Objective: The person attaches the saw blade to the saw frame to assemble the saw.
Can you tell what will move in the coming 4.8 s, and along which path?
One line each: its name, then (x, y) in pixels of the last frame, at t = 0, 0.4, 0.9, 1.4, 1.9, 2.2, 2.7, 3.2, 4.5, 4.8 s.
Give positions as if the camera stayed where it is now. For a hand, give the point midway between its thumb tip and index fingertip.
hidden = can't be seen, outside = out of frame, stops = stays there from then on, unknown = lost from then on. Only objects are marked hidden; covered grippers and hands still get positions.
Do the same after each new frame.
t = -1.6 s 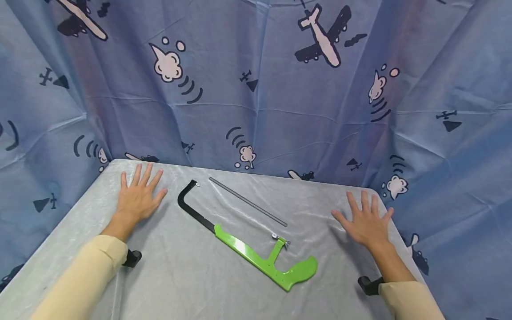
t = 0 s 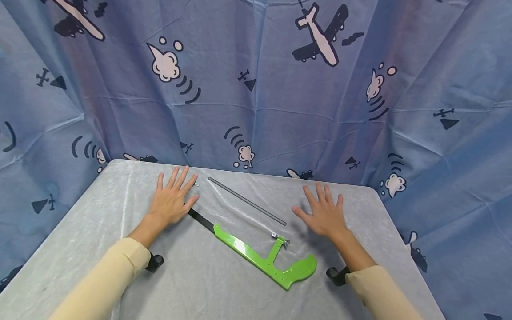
left hand: (207, 184) (213, 187) (218, 191) (226, 196) unknown
right hand: (308, 196) (299, 198) (290, 203) (285, 207) (281, 211) (280, 214) stops

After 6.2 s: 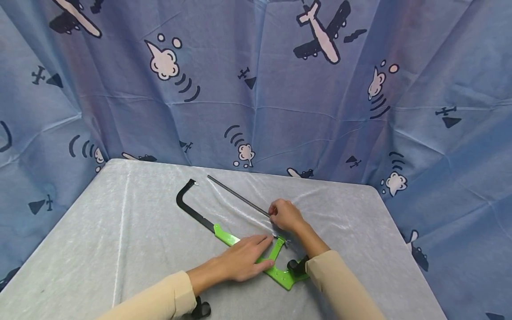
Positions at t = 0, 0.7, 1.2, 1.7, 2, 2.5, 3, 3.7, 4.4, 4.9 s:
thin metal saw blade: (246, 201) (246, 200) (247, 200) (247, 201) (245, 200) (242, 200) (239, 201) (235, 204) stops
right hand: (280, 216) (279, 214) (278, 213) (277, 214) (276, 214) (274, 215) (271, 216) (268, 218) stops

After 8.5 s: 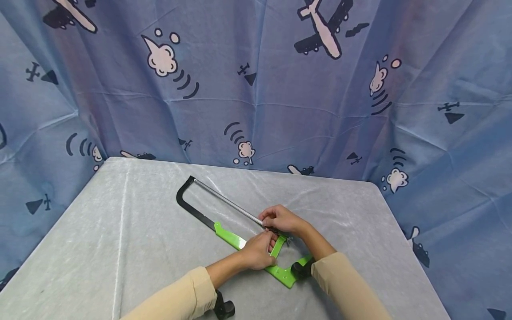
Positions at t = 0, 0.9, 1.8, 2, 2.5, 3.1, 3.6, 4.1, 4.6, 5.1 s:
right hand: (269, 222) (276, 219) (300, 235) (300, 237) (299, 243) (297, 249) (297, 247) (299, 246) (297, 243) (298, 237)

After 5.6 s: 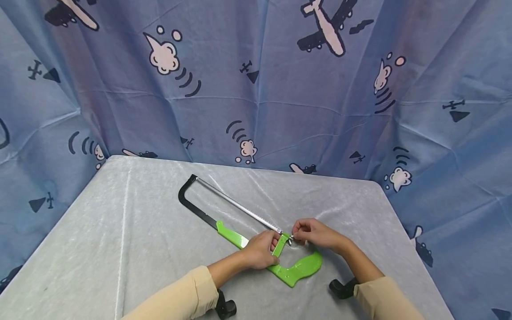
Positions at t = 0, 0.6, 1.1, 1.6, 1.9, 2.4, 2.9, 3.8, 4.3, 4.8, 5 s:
right hand: (303, 235) (303, 237) (303, 238) (302, 242) (300, 244) (299, 245) (300, 246) (300, 245) (298, 242) (302, 236) (302, 236)

